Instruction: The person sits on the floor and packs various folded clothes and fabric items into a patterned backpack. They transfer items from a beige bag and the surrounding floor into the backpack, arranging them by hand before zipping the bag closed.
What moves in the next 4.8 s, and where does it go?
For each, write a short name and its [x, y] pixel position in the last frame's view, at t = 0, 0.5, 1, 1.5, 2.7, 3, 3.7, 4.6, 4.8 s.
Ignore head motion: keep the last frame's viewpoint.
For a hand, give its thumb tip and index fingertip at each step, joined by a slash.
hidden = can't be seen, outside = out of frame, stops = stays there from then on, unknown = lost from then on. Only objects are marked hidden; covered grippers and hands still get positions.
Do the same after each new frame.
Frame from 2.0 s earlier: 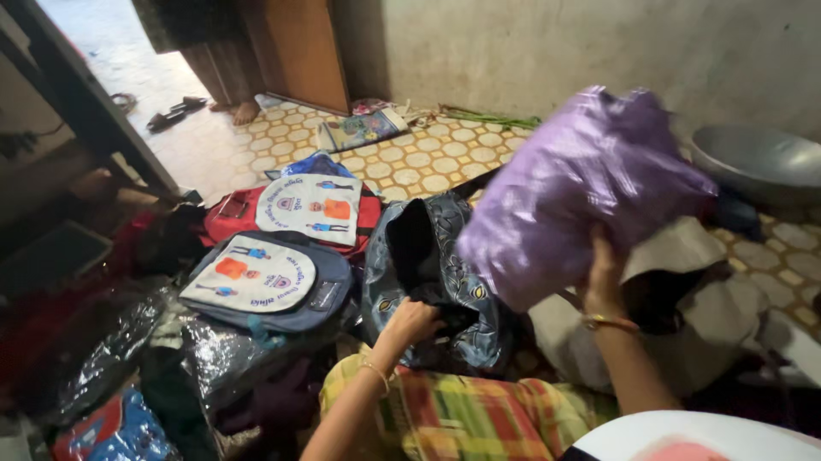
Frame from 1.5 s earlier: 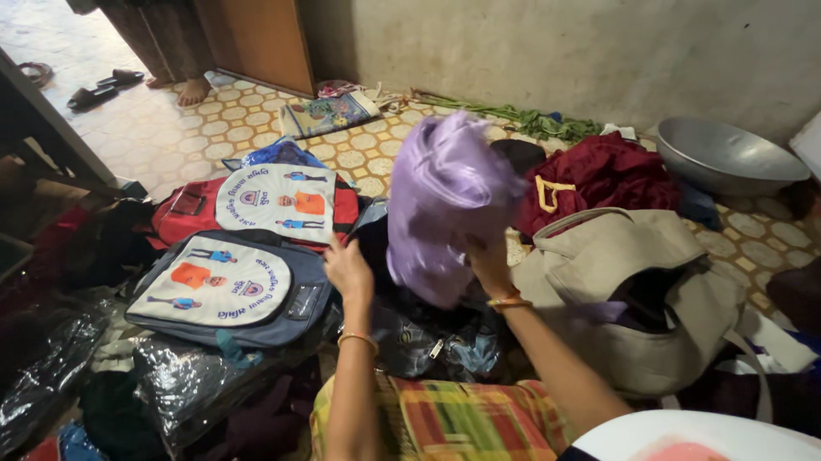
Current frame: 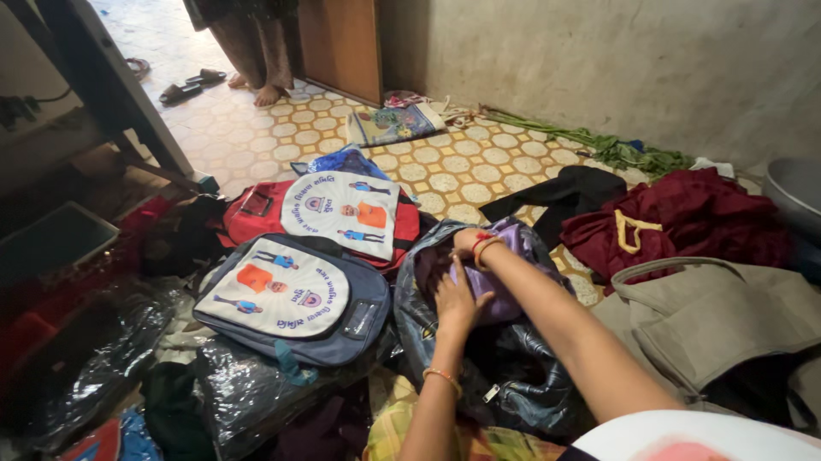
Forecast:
shiny purple fabric bundle: [494, 271] [494, 279] [496, 274] [481, 279] [492, 276] [511, 270] [511, 278] stops
dark floral patterned backpack: [485, 333] [494, 337] [497, 339] [497, 329] [490, 328] [491, 324] [500, 315] stops
beige shoulder bag: [712, 336] [712, 336] [712, 336] [712, 336] [712, 336] [712, 336] [712, 336] [709, 358] [718, 361]
left hand: [489, 292]/[451, 257] [494, 292]/[457, 258] [519, 290]/[485, 241] [503, 273]/[478, 256] [424, 244]/[423, 242] [453, 254]/[453, 251] [492, 286]/[469, 255] [740, 407]/[725, 392] [742, 388]/[733, 375]
right hand: [449, 255]/[462, 249] [514, 266]/[535, 259] [555, 287]/[556, 277] [550, 309]/[552, 294] [437, 295]/[434, 275] [455, 267]/[459, 260] [613, 392]/[598, 378] [787, 437]/[801, 444] [781, 426]/[778, 428]

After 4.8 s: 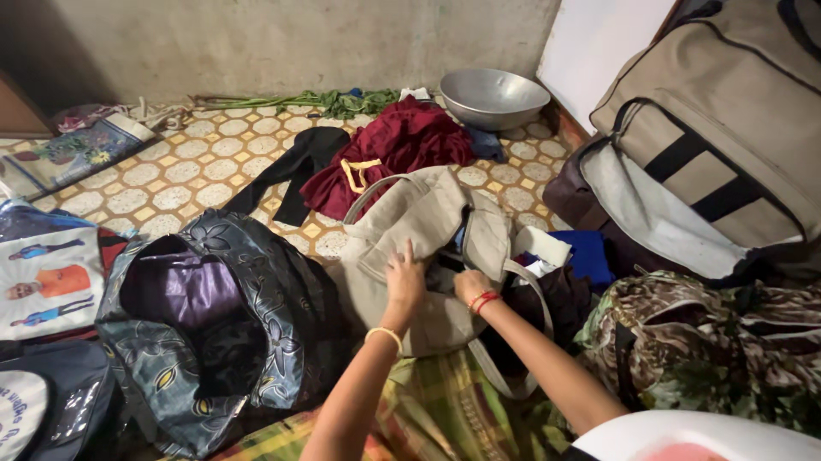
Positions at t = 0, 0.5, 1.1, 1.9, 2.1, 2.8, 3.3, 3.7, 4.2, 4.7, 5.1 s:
dark floral patterned backpack: [216, 327] [216, 327] [216, 327] [216, 327] [216, 327] [216, 327] [216, 327] [216, 327] [216, 327] [204, 339] [194, 325]
cream folded pants: hidden [411, 246] [402, 239] [440, 238] [375, 322] [305, 409] [321, 449] [347, 431] [347, 420] outside [159, 385]
left hand: [419, 274]/[416, 267] [382, 257]/[381, 228] [385, 270]/[384, 238] [405, 256]/[407, 233] [328, 312]/[363, 288] [342, 402]/[337, 380] [198, 440]/[224, 410] [291, 376]/[319, 372] [249, 339]/[249, 338] [134, 385]/[120, 365] [138, 392]/[79, 366]
right hand: [459, 283]/[460, 285] [438, 241]/[439, 238] [404, 241]/[408, 232] [449, 270]/[458, 227] [372, 373]/[378, 299] [370, 377]/[356, 364] [498, 312]/[470, 313] [442, 336]/[407, 347] [417, 347]/[407, 331] [210, 328]/[206, 289] [219, 345]/[216, 341]

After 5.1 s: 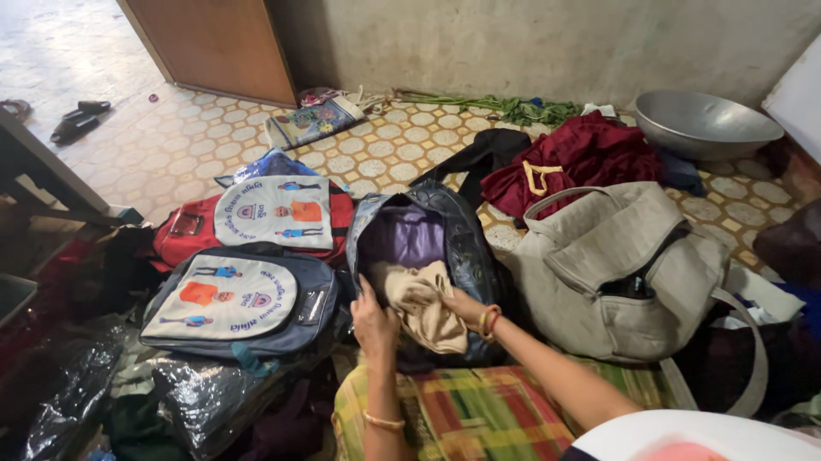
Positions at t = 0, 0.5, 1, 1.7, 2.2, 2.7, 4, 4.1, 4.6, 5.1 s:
dark floral patterned backpack: [421, 271] [425, 272] [420, 278] [428, 277] [426, 274] [438, 277] stops
beige shoulder bag: [618, 271] [618, 271] [618, 271] [618, 271] [618, 271] [618, 271] [627, 271] [627, 269] [621, 276] [636, 272]
cream folded pants: [423, 305] [423, 294] [415, 310] [426, 298] [403, 290] [431, 300] [419, 298] stops
left hand: [387, 308]/[359, 275] [389, 313]/[363, 275] [402, 319]/[381, 280] [406, 302]/[390, 282] [437, 307]/[432, 280] [428, 282]/[421, 269] [574, 294]/[573, 256] [574, 294]/[575, 256] [585, 295]/[582, 254] [579, 292]/[582, 254]
right hand: [432, 294]/[426, 291] [429, 317]/[420, 276] [387, 347]/[375, 333] [449, 365]/[466, 352] [467, 338]/[479, 327] [568, 290]/[567, 283] [616, 269]/[630, 261] [611, 276]/[624, 271] [601, 297]/[599, 297] [605, 284]/[608, 287]

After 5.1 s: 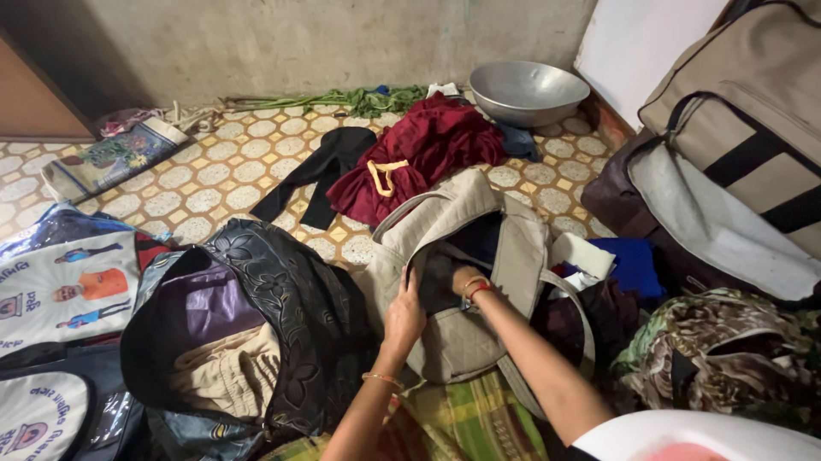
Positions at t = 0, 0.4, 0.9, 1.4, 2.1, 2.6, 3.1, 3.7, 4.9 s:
dark floral patterned backpack: [244, 339] [244, 339] [244, 339] [244, 339] [251, 363] [250, 351] [239, 343] [242, 347] [264, 341]
beige shoulder bag: [459, 275] [454, 276] [461, 275] [457, 300] [451, 271] stops
pale blue and white garment: [439, 282] [444, 282] [456, 274] [497, 223] [206, 197] [221, 360] [252, 347] [223, 353] [261, 343]
left hand: [413, 309]/[407, 268] [419, 305]/[416, 258] [421, 299]/[417, 259] [431, 303]/[418, 266] [164, 378]/[142, 366] [152, 394]/[123, 373] [135, 396]/[105, 358] [137, 398]/[101, 362] [320, 353]/[315, 330]
right hand: [450, 283]/[455, 284] [444, 281]/[450, 279] [462, 294]/[465, 289] [526, 247]/[528, 237] [278, 226]/[272, 214] [221, 335]/[222, 327] [215, 392]/[200, 383] [158, 408]/[161, 403] [232, 417]/[263, 394]

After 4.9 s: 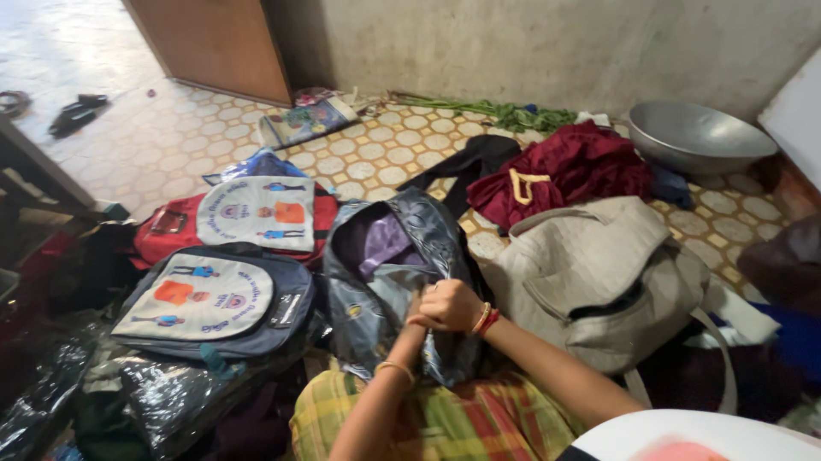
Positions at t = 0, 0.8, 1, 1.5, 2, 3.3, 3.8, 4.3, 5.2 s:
dark floral patterned backpack: [404, 288] [388, 282] [388, 282] [388, 282] [388, 282] [388, 282] [388, 282] [388, 282] [401, 284]
beige shoulder bag: [597, 282] [589, 276] [595, 278] [603, 282] [611, 280] [606, 278] [592, 286] [571, 301] [577, 281]
folded blue jeans with white cloth: hidden hidden hidden [626, 262] [621, 252] [611, 253] [647, 273] [686, 264] [367, 241]
left hand: [446, 313]/[446, 293] [612, 297]/[609, 288] [604, 301]/[599, 296] [567, 259]/[578, 233] [566, 264]/[582, 243] [580, 260]/[597, 234] [578, 257]/[592, 231] [535, 291]/[539, 274] [315, 242]/[309, 230]
right hand: [410, 325]/[434, 316] [635, 317]/[646, 318] [646, 316]/[660, 321] [626, 315]/[632, 314] [616, 254]/[619, 235] [592, 251]/[599, 235] [659, 287]/[653, 275] [730, 268]/[711, 248] [367, 291]/[360, 262]

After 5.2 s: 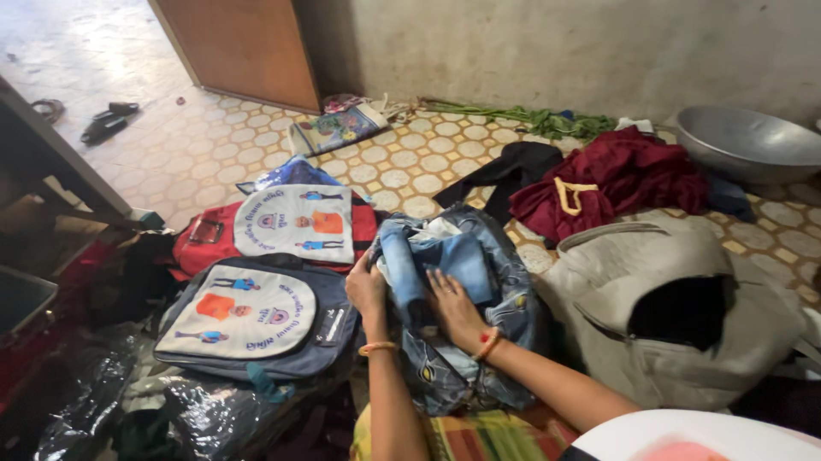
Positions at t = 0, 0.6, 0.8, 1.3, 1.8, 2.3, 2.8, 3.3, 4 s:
dark floral patterned backpack: [459, 310] [478, 314] [475, 315] [459, 311] [462, 312] [469, 309] [462, 308] [476, 305] [474, 304]
folded blue jeans with white cloth: [439, 266] [481, 251] [479, 269] [470, 258] [479, 260] [482, 265] [477, 251] [460, 262] [492, 253]
left hand: [375, 265]/[369, 252] [431, 255]/[429, 242] [443, 256]/[442, 249] [445, 249]/[425, 225] [497, 300]/[467, 246] [495, 295]/[466, 242] [505, 281]/[480, 233] [492, 247]/[472, 226] [484, 256]/[464, 230]
right hand: [433, 320]/[426, 288] [430, 287]/[431, 260] [423, 289]/[430, 262] [498, 290]/[504, 270] [519, 293]/[520, 285] [554, 259]/[554, 253] [499, 217]/[507, 224] [493, 260]/[498, 262] [759, 319]/[761, 315]

